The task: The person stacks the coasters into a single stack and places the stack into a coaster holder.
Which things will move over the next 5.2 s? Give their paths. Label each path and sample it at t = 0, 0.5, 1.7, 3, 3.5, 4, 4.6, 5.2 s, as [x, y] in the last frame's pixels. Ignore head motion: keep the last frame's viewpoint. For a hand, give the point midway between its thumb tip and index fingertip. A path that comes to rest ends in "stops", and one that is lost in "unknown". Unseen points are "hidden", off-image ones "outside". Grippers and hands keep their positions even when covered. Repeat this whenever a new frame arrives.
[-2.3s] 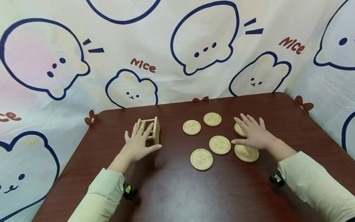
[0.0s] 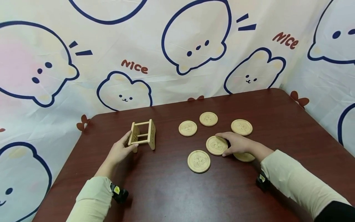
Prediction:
round wooden coaster: [217, 146] [217, 145] [214, 139] stops
right hand: [215, 145] [215, 144] [213, 138] [225, 139] [232, 142] [237, 147] [239, 150] [239, 151]

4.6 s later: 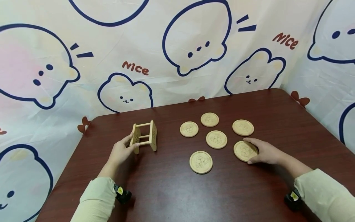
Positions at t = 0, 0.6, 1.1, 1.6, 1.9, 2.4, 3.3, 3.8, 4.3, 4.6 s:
round wooden coaster: [246, 151] [246, 151] [244, 150] [236, 145] [232, 143] [226, 140] [219, 138] stops
right hand: [241, 151] [241, 151] [239, 149] [231, 143] [227, 141] [221, 139] [214, 138] stops

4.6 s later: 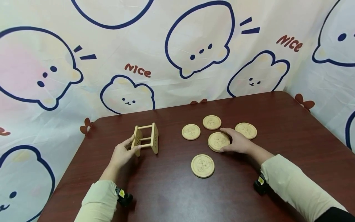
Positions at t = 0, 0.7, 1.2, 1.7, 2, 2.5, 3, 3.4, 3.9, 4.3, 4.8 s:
right hand: [216, 138] [217, 142] [212, 148] [207, 156] [204, 159] [201, 162] stops

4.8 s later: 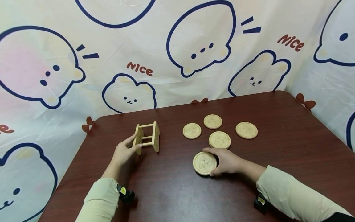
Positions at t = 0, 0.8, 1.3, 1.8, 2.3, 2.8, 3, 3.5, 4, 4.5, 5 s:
round wooden coaster: [205, 163] [212, 153] [217, 145] [220, 140] [221, 139] [221, 139] [220, 139] stops
right hand: [203, 162] [211, 152] [215, 145] [218, 140] [219, 139] [219, 139] [218, 138] [218, 139] [218, 138] [217, 134] [205, 130]

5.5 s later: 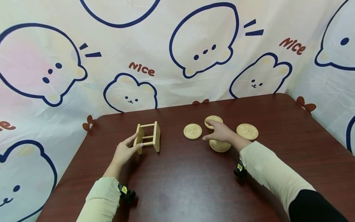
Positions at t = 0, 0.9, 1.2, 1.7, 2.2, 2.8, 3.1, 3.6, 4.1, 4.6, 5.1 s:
round wooden coaster: [192, 131] [192, 131] [192, 131] [192, 131] [192, 131] [192, 130] [192, 128] [196, 129] [204, 130] [214, 133] [219, 136]
right hand: [200, 129] [188, 127] [188, 128] [187, 129] [187, 130] [187, 129] [188, 128] [192, 128] [199, 129] [210, 132] [215, 135]

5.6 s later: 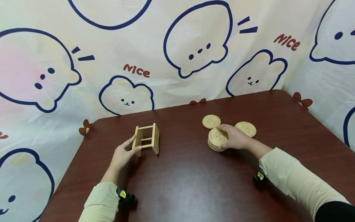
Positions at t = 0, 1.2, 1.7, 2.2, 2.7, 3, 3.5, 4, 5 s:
right hand: [215, 137] [214, 136] [216, 131] [219, 126] [227, 123] [232, 123] [238, 125] stops

